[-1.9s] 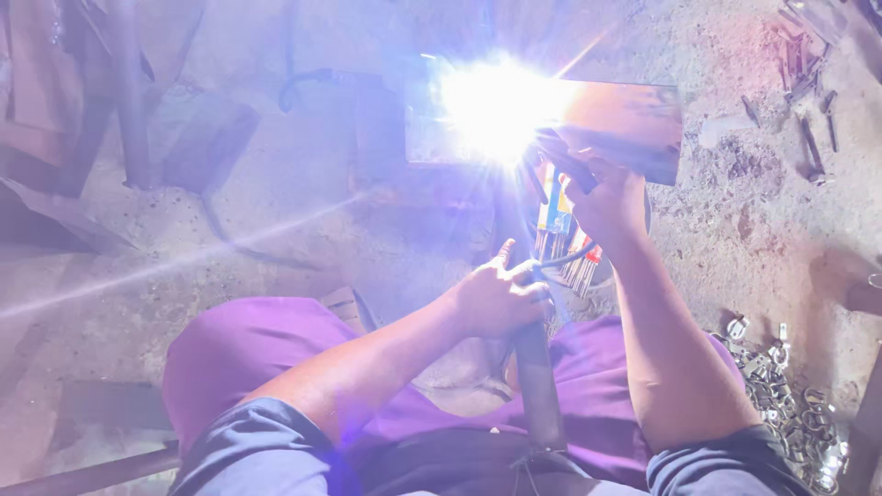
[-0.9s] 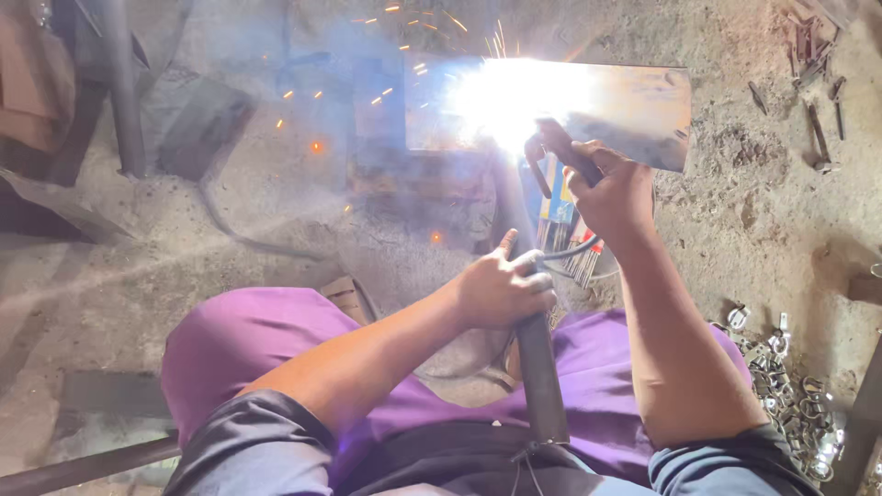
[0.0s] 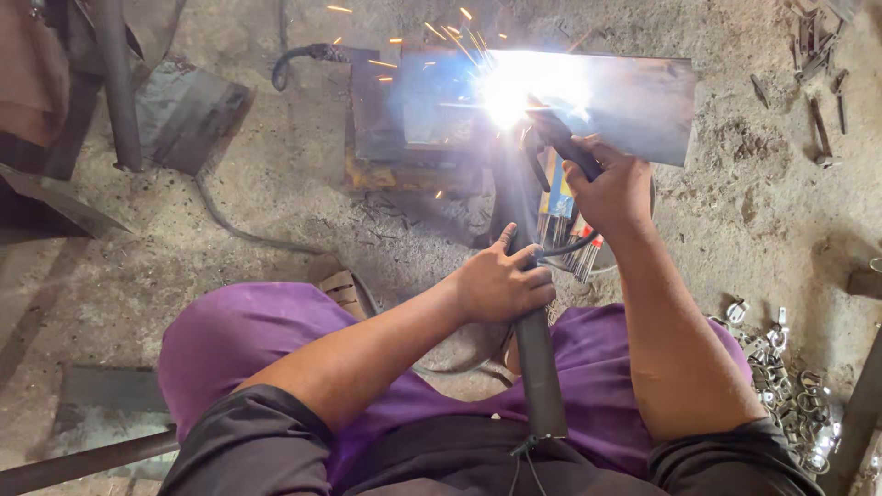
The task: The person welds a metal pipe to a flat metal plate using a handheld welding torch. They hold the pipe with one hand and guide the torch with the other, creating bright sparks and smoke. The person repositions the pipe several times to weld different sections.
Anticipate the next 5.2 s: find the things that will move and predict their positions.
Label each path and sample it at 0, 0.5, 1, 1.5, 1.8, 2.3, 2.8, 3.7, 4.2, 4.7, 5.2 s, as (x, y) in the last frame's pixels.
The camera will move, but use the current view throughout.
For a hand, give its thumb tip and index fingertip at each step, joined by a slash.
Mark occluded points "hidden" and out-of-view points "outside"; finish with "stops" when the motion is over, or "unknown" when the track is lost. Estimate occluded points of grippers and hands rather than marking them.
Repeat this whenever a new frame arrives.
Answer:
black welding electrode holder: (565, 142) (565, 143) (592, 121) (579, 125) (569, 133) (565, 136) (563, 136) stops
left hand: (538, 301)/(544, 290) (540, 301)/(545, 291) (540, 295)/(542, 285) (536, 300)/(546, 293) (540, 312)/(546, 310) (545, 316)/(552, 312) (542, 314)/(551, 313) (532, 317)/(542, 312) (528, 316)/(537, 310) stops
right hand: (568, 164)/(575, 139) (570, 164)/(574, 140) (591, 151)/(608, 126) (584, 154)/(599, 127) (576, 157)/(587, 132) (573, 159)/(582, 136) (570, 158)/(578, 135) (568, 156)/(575, 135) stops

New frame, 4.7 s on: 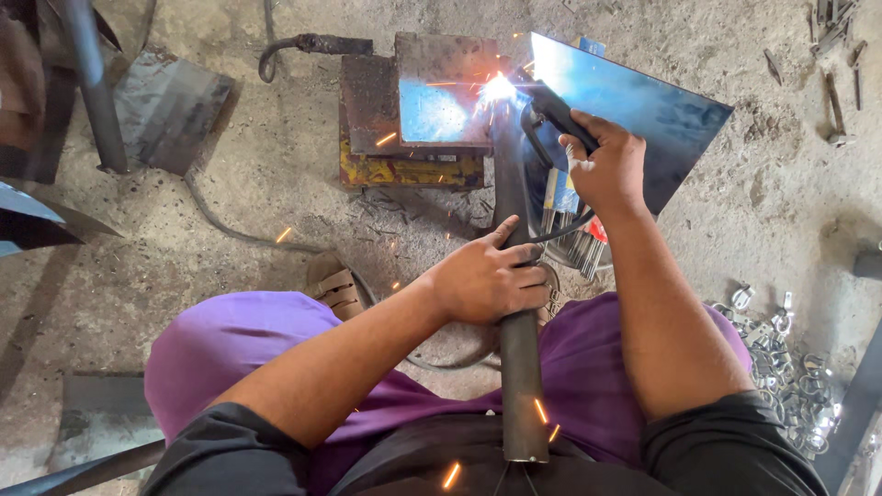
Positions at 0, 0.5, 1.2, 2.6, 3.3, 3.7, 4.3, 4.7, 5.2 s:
metal pipe with attached steel plate (hoe): (511, 209) (512, 211) (509, 210) (498, 208) (495, 208) (496, 208) (488, 208) stops
black welding electrode holder: (560, 114) (560, 114) (556, 114) (551, 120) (550, 116) (553, 104) (545, 121) (547, 125) (544, 106)
left hand: (526, 306)/(535, 296) (528, 303)/(534, 295) (524, 304)/(532, 294) (508, 295)/(523, 286) (503, 294)/(520, 286) (506, 287)/(520, 285) (496, 290)/(510, 284) stops
right hand: (566, 136)/(573, 113) (566, 137)/(576, 111) (561, 136)/(572, 114) (557, 143)/(565, 113) (552, 139)/(565, 114) (557, 135)/(572, 109) (542, 142)/(553, 115) (544, 139)/(550, 116) (548, 134)/(559, 112)

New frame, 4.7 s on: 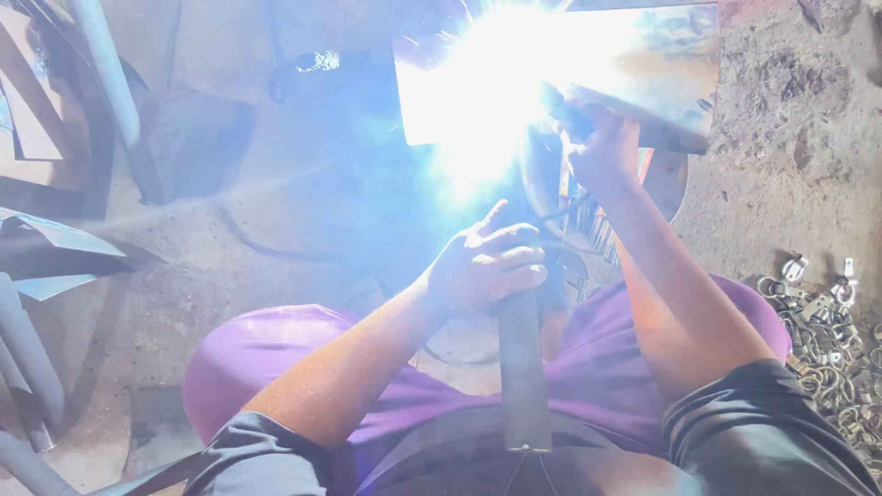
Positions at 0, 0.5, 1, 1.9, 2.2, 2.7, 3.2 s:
metal pipe with attached steel plate (hoe): (510, 201) (508, 199) (504, 200) (496, 190) (504, 196) (531, 203) (528, 209)
black welding electrode holder: (564, 109) (558, 90) (555, 105) (555, 85) (549, 97) (561, 104) (555, 108)
left hand: (524, 286)/(539, 274) (523, 280)/(537, 273) (516, 278)/(533, 270) (515, 270)/(521, 258) (523, 281)/(539, 276) (567, 295)/(574, 288) (559, 305)/(574, 292)

